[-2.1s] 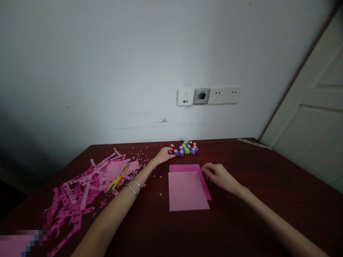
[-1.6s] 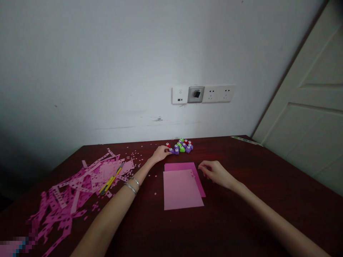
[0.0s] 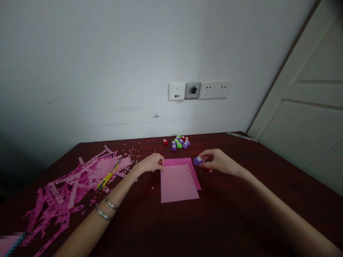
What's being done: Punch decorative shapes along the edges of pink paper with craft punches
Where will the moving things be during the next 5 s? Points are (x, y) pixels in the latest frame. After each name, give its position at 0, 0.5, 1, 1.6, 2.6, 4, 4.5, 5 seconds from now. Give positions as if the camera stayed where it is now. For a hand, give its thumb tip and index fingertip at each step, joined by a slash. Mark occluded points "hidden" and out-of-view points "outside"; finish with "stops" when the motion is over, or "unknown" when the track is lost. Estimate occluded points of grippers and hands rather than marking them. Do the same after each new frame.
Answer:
purple craft punch: (198, 161) (198, 165) (198, 166) (195, 166) (194, 167) (193, 168) (191, 171) (191, 171)
right hand: (199, 165)/(197, 162) (200, 170)/(197, 167) (200, 170)/(198, 167) (196, 170)/(194, 166) (196, 171)/(193, 167) (195, 172)/(192, 168) (192, 173)/(190, 170) (193, 174)/(190, 169)

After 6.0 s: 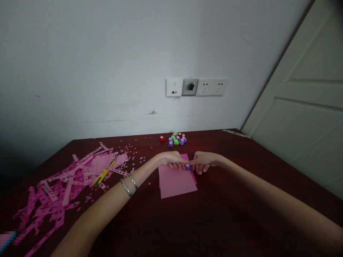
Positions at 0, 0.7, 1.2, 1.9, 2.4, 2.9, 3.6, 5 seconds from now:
purple craft punch: (189, 168) (189, 167) (188, 167) (188, 167) (200, 169) (206, 165) stops
red craft punch: (162, 140) (162, 140) (162, 140) (162, 140) (162, 140) (162, 140) (162, 139) (181, 163)
left hand: (190, 163)/(185, 170) (189, 167)/(184, 169) (184, 177)/(178, 165) (183, 185)/(176, 166) unknown
right hand: (186, 163)/(194, 171) (183, 167)/(192, 170) (186, 163)/(194, 168) (189, 168)/(188, 166) (203, 171)/(201, 167) (209, 166)/(206, 164) (197, 168)/(195, 170) (192, 168)/(188, 162)

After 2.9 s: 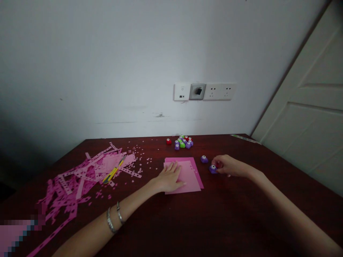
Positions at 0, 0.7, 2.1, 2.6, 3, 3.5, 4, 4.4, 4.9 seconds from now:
red craft punch: (169, 142) (168, 142) (188, 165) (193, 170) (202, 169) (201, 170) (200, 168) stops
left hand: (187, 183)/(181, 166) (170, 143)/(167, 141) (189, 169)/(187, 166) (192, 174)/(192, 169) (167, 163)/(166, 163) (167, 166)/(165, 164) (167, 160)/(167, 161) stops
right hand: (217, 171)/(214, 168) (204, 171)/(202, 174) (200, 170)/(195, 165) (197, 175)/(192, 170) (206, 174)/(203, 170) (205, 174)/(202, 171) (203, 172)/(202, 170) stops

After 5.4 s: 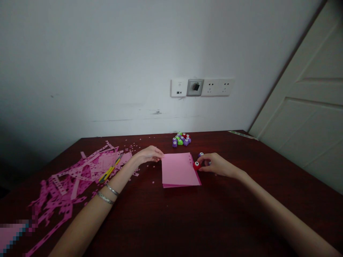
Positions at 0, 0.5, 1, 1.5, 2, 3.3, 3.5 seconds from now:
light pink paper sheet: (180, 168) (179, 168) (179, 168) (179, 168) (180, 168) (180, 176) (180, 177)
left hand: (165, 157)/(164, 157) (165, 157)/(164, 157) (165, 157)/(164, 157) (165, 157)/(164, 157) (166, 157)/(165, 157) (167, 165)/(166, 164) (168, 166)/(164, 160)

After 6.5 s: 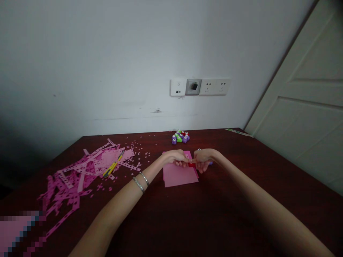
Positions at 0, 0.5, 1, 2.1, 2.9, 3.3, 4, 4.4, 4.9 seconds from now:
right hand: (189, 163)/(196, 169) (189, 165)/(194, 168) (191, 166)/(195, 167) (188, 161)/(198, 168) (192, 164)/(193, 166) (191, 165)/(194, 167) (194, 167)/(192, 161) (193, 166)/(190, 163) (196, 167)/(195, 164)

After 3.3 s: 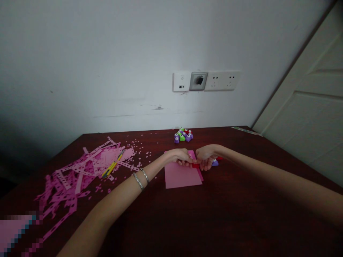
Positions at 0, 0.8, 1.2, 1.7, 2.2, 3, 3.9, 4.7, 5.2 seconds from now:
red craft punch: (196, 165) (196, 164) (195, 163) (198, 164) (207, 161) hidden hidden hidden hidden
purple craft punch: (177, 140) (177, 140) (177, 140) (177, 140) (177, 140) (177, 140) (177, 138) (175, 140) (184, 156)
left hand: (197, 164)/(192, 167) (192, 177)/(184, 157) stops
right hand: (195, 166)/(199, 168) (199, 168)/(196, 161) (198, 167)/(194, 163) (201, 168)/(200, 164) (211, 164)/(212, 163) (195, 154)/(195, 160) (199, 155)/(198, 160) (198, 154)/(196, 158) (191, 160)/(189, 153)

